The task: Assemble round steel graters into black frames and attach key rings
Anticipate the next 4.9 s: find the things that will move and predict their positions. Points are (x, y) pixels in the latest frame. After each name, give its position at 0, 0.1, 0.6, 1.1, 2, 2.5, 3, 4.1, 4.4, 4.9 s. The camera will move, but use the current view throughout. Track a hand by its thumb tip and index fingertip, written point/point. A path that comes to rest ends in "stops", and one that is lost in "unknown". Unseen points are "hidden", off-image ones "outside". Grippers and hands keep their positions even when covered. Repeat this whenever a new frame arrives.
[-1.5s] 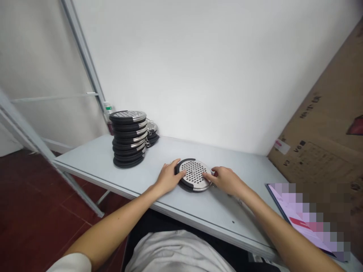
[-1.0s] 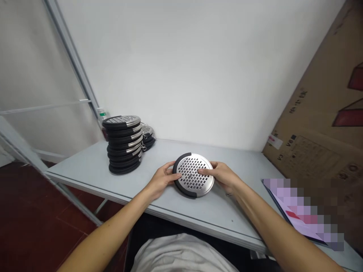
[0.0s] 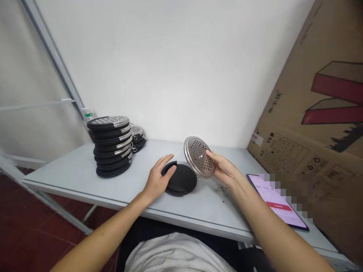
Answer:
black round plastic frame: (180, 179) (174, 186) stops
perforated steel grater lid: (199, 156) (198, 156) (202, 159) (197, 162) (198, 157) (188, 148) stops
gold-toned round metal tray: (195, 159) (193, 159) (192, 160) (192, 166) (158, 151) (166, 155) (183, 168) (182, 169) (183, 169) (185, 167)
thin perforated metal disc: hidden hidden hidden hidden (158, 151) (166, 155) (183, 168) (182, 169) (183, 169) (185, 167)
left hand: (176, 166)/(175, 156) (178, 157)/(185, 151) (199, 184)/(194, 155) (198, 185)/(196, 161) (152, 151)/(152, 148) (163, 155)/(160, 147) (168, 157)/(169, 151) (169, 159)/(173, 158) (167, 159)/(172, 158) (171, 159)/(173, 155)
right hand: (204, 152)/(202, 150) (202, 151)/(200, 149) (204, 151)/(186, 149) (203, 158)/(188, 159) (207, 156)/(203, 154) (199, 155)/(198, 153) (195, 157)/(192, 165) (195, 160)/(194, 168) (195, 160)/(195, 169) (198, 154)/(195, 163)

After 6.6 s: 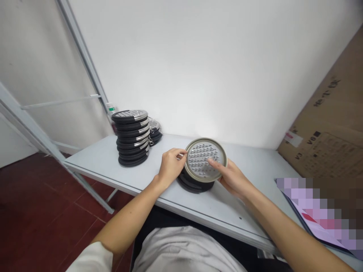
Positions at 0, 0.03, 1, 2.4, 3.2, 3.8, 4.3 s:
black round plastic frame: (196, 184) (196, 184) (196, 184) (196, 184) (196, 184) (196, 174) (187, 187)
gold-toned round metal tray: (205, 159) (205, 159) (199, 163) (229, 150) (215, 146) (165, 164) (160, 162)
thin perforated metal disc: (204, 159) (203, 159) (197, 161) (174, 148) (183, 142) (187, 142) (187, 142)
left hand: (186, 155)/(189, 154) (186, 155)/(189, 154) (182, 154)/(186, 154) (180, 153)/(176, 143) (180, 138)/(180, 140) (155, 159)/(158, 156) (147, 159)/(150, 155)
right hand: (208, 158)/(204, 152) (208, 158)/(203, 152) (202, 165)/(199, 155) (245, 145)/(242, 147) (225, 149)/(228, 150) (203, 169)/(206, 164) (197, 177)/(200, 175)

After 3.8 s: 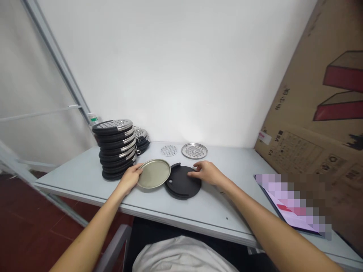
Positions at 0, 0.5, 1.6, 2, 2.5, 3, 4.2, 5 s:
black round plastic frame: (183, 181) (174, 195) (204, 194) (212, 154) (191, 163) (188, 197) (182, 206) (191, 196)
gold-toned round metal tray: (154, 174) (149, 172) (166, 169) (163, 169) stops
metal key ring hook: hidden hidden hidden (224, 178) (208, 162) (197, 173) (189, 176) (191, 161)
left hand: (142, 169)/(146, 165) (135, 170)/(138, 165) (174, 161)/(170, 152) (181, 168)/(177, 143) (190, 157)/(185, 143) (183, 193)/(186, 180) (189, 188)/(188, 175) (194, 179)/(188, 160)
right hand: (191, 174)/(193, 169) (185, 183)/(189, 181) (197, 171)/(193, 171) (207, 160)/(206, 163) (208, 155)/(197, 165) (197, 172)/(194, 173) (194, 179)/(195, 185) (195, 163)/(193, 163)

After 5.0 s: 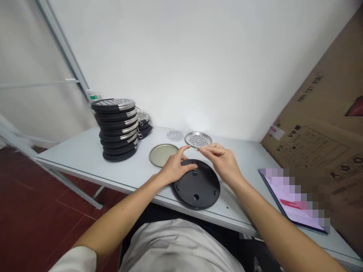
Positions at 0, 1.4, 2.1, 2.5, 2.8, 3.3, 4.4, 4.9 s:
black round plastic frame: (196, 184) (198, 184) (198, 184) (198, 184) (198, 184) (200, 176) hidden (249, 145)
metal key ring hook: (197, 149) (195, 163) (194, 159) (195, 157) (224, 176) hidden hidden hidden
black round plastic frame: (111, 106) (111, 106) (111, 106) (111, 106) (111, 106) (111, 106) (115, 108) (155, 139)
perforated steel grater lid: (115, 103) (115, 103) (115, 103) (115, 103) (115, 103) (115, 103) (118, 103) (159, 134)
left hand: (197, 167)/(193, 148) (196, 160)/(193, 163) (193, 161)/(192, 158) (199, 165)/(201, 162) (193, 162)/(196, 161) (225, 204)/(225, 173) (122, 110)/(106, 99) unknown
right hand: (201, 151)/(199, 151) (197, 165)/(192, 160) (201, 162)/(193, 159) (203, 162)/(194, 157) (228, 171)/(223, 174) (226, 166)/(218, 165) unknown

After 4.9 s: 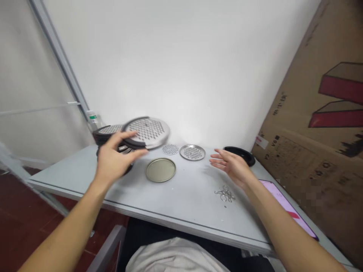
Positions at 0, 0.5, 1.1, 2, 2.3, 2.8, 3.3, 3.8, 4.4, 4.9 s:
black round plastic frame: (149, 155) (191, 185) (185, 194) (187, 202) stops
perforated steel grater lid: (153, 150) (195, 181) (221, 157) (202, 171) (200, 168) (197, 167) (196, 167) (192, 175) (191, 177) (204, 159)
silver round metal tray: hidden hidden (218, 160) (194, 172) (193, 169) (191, 169) (190, 168) (186, 177) (185, 180) (168, 165)
right hand: (218, 152)/(215, 151) (202, 179)/(199, 173) (221, 154)/(222, 155) unknown

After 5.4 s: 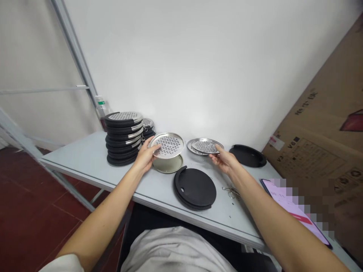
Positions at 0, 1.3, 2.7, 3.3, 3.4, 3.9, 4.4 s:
black round plastic frame: (195, 187) (195, 187) (194, 188) (206, 180) (203, 167) (190, 166) (193, 185)
silver round metal tray: (167, 145) (191, 164) (169, 160) stops
thin perforated metal disc: (167, 145) (191, 164) (181, 142) (185, 140) stops
metal key ring hook: hidden hidden hidden hidden (213, 181) (209, 157) (202, 160)
left hand: (162, 145)/(157, 136) (194, 172)/(193, 156) (187, 140)/(182, 134) (217, 187)/(217, 178) (219, 161)/(216, 161) (184, 139)/(184, 147) (191, 169)/(195, 165)

